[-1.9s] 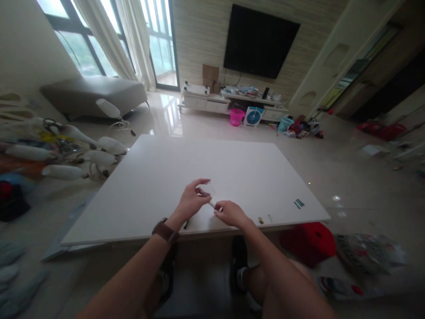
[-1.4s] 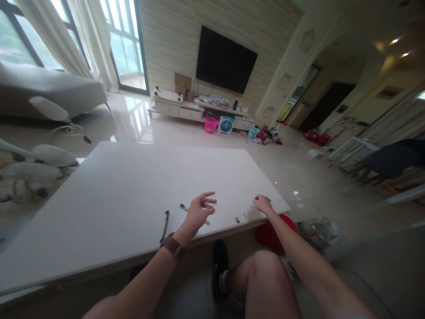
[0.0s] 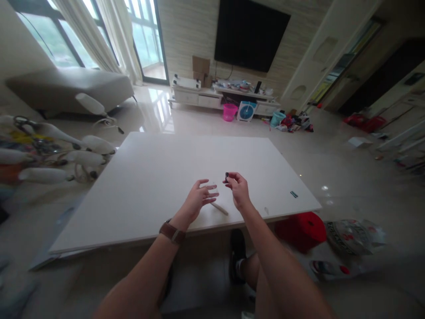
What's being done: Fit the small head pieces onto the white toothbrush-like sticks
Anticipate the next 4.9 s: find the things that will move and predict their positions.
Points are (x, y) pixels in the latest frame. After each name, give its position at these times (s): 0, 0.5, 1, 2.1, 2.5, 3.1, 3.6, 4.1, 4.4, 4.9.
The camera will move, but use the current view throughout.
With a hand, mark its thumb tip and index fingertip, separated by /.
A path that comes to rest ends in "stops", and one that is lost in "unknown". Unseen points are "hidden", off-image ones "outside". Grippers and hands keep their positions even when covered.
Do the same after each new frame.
small green and black strip: (227, 175) (218, 170) (222, 181) (215, 178) (229, 184) (236, 183) (228, 178) (215, 177) (209, 183) (200, 173)
small green and black strip: (293, 194) (293, 194) (293, 194) (293, 194) (293, 194) (293, 194) (290, 197) (280, 191) (249, 171) (209, 171)
left hand: (213, 192)/(209, 183) (211, 188)/(211, 182) (215, 191)/(216, 183) (209, 179)/(209, 180) (217, 182)/(215, 184) (221, 182)/(220, 184) (212, 180)/(214, 182) (207, 177)/(213, 177) (205, 180)/(210, 179) (199, 177)/(203, 174)
right hand: (227, 177)/(227, 176) (216, 176)/(215, 177) (217, 184)/(214, 186) (217, 183)/(215, 185) (224, 188)/(222, 188) (295, 201)/(293, 197) (290, 201)/(289, 201) (280, 193)/(278, 192) (249, 176)/(248, 173) (213, 174)/(212, 174)

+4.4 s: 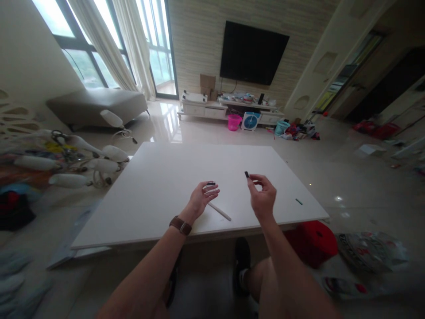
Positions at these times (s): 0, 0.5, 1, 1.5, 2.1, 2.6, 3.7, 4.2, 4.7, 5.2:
small green and black strip: (247, 175) (211, 174) (215, 187) (215, 185) (214, 187) (213, 186) (214, 188) (214, 185) (214, 187) (211, 185)
left hand: (209, 184)/(214, 183) (203, 181)/(207, 179) (209, 185)/(213, 180) (212, 185)/(214, 179) (212, 187)/(212, 181) (213, 185)/(212, 181) (214, 188)/(212, 184) (212, 190)/(212, 181) (213, 191)/(212, 180) (210, 189)/(208, 177)
right hand: (249, 180)/(248, 177) (216, 178)/(215, 178) (217, 189)/(215, 190) (216, 188)/(214, 189) (219, 186)/(217, 183) (217, 185)/(215, 185) (218, 187)/(216, 188) (218, 184)/(215, 185) (220, 186)/(219, 184) (216, 193)/(214, 189)

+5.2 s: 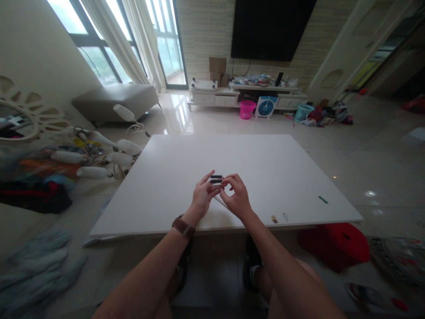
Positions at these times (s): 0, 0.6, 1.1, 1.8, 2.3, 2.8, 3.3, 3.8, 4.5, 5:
small green and black strip: (216, 176) (216, 176) (215, 180) (216, 179) (216, 177) (220, 174) (221, 171) stops
small green and black strip: (216, 182) (216, 181) (215, 185) (216, 183) (216, 182) (219, 178) (221, 175) stops
left hand: (215, 185)/(214, 171) (215, 184)/(214, 170) (215, 186)/(217, 174) (215, 188)/(215, 173) (217, 187)/(214, 176) (218, 180)/(215, 181) (215, 175)/(217, 179) stops
right hand: (222, 189)/(220, 185) (222, 189)/(219, 187) (222, 192)/(219, 192) (222, 191)/(219, 191) (222, 189)/(219, 190) (222, 186)/(221, 187) (224, 184)/(222, 183) (223, 184)/(221, 185) (274, 180)/(275, 175) (320, 205)/(319, 199)

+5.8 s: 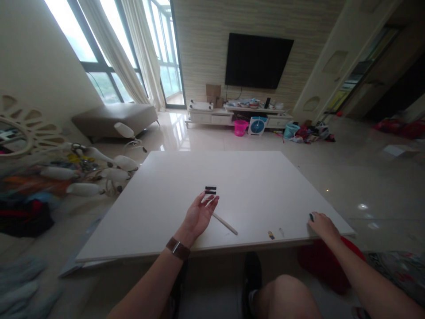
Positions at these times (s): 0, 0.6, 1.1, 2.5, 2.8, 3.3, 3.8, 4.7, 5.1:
small green and black strip: (211, 188) (205, 188) (202, 189) (212, 189) (209, 188) (214, 196) (214, 188) stops
small green and black strip: (210, 192) (205, 192) (202, 193) (211, 193) (208, 192) (213, 200) (214, 193) stops
small green and black strip: (311, 217) (309, 217) (218, 194) (222, 199) (218, 196) (218, 207) (211, 196) (214, 199) (215, 201)
left hand: (206, 194)/(207, 192) (202, 193)/(203, 191) (200, 194)/(201, 192) (221, 198)/(213, 190) (219, 194)/(211, 189) (209, 197)/(213, 196) (210, 189)/(218, 187) (218, 196)/(217, 189) (219, 196)/(217, 191)
right hand: (311, 219)/(310, 217) (306, 216)/(304, 216) (225, 190)/(227, 185) (223, 197)/(227, 195) (220, 195)/(223, 194) (221, 202)/(220, 203) (216, 195)/(214, 197) (224, 194)/(223, 188) (223, 195)/(221, 191)

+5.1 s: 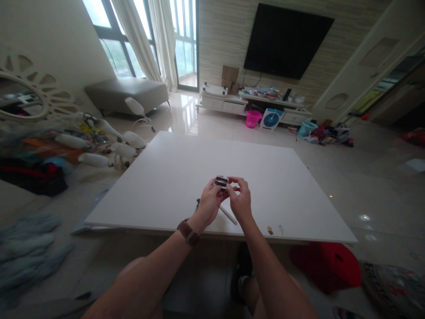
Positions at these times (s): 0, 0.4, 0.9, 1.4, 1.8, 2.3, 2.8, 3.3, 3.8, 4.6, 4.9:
small green and black strip: (222, 179) (224, 179) (224, 179) (224, 178) (227, 180) (240, 177) (241, 177) (237, 177) (247, 176) stops
small green and black strip: (221, 183) (223, 184) (223, 184) (223, 183) (230, 182) (239, 182) (241, 182) (237, 182) (246, 181) stops
small green and black strip: (222, 189) (223, 188) (222, 188) (222, 187) (229, 187) (238, 187) (241, 187) (237, 187) (245, 185) (249, 186) (249, 187)
left hand: (225, 185)/(224, 179) (222, 183)/(224, 176) (218, 179)/(227, 177) (218, 179)/(225, 173) (221, 179)/(226, 171) (211, 177)/(211, 167) (206, 175)/(209, 165) (207, 175)/(217, 165) (209, 174)/(218, 165) (213, 177)/(220, 182) (214, 177)/(213, 194)
right hand: (229, 185)/(227, 180) (230, 184)/(229, 179) (231, 185)/(228, 178) (229, 186)/(229, 176) (226, 182)/(227, 176) (245, 179)/(237, 173) (246, 179)/(238, 173) (245, 179)/(237, 173) (250, 180)/(245, 173) (254, 177)/(251, 172) (255, 179)/(248, 174)

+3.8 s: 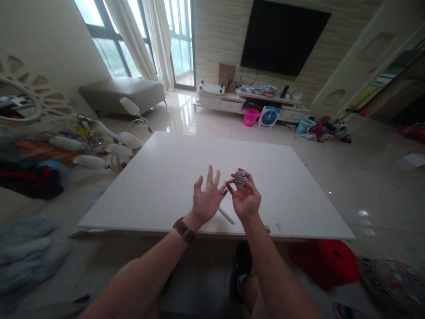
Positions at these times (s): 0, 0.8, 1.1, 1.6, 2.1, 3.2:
small green and black strip: (241, 175) (244, 174) (244, 175) (220, 183) (218, 180) hidden
small green and black strip: (240, 180) (244, 180) (244, 181) (221, 189) (217, 185) hidden
small green and black strip: (240, 184) (244, 185) (244, 186) (222, 195) (216, 191) hidden
left hand: (202, 174)/(213, 164) (208, 176)/(215, 181) (208, 176)/(208, 194) (213, 181)/(222, 181) (218, 204)/(240, 207) (158, 187)/(159, 188)
right hand: (244, 179)/(240, 172) (249, 176)/(246, 171) (250, 177)/(242, 172) (227, 183)/(220, 179) (218, 184)/(218, 174) (121, 183)/(126, 179)

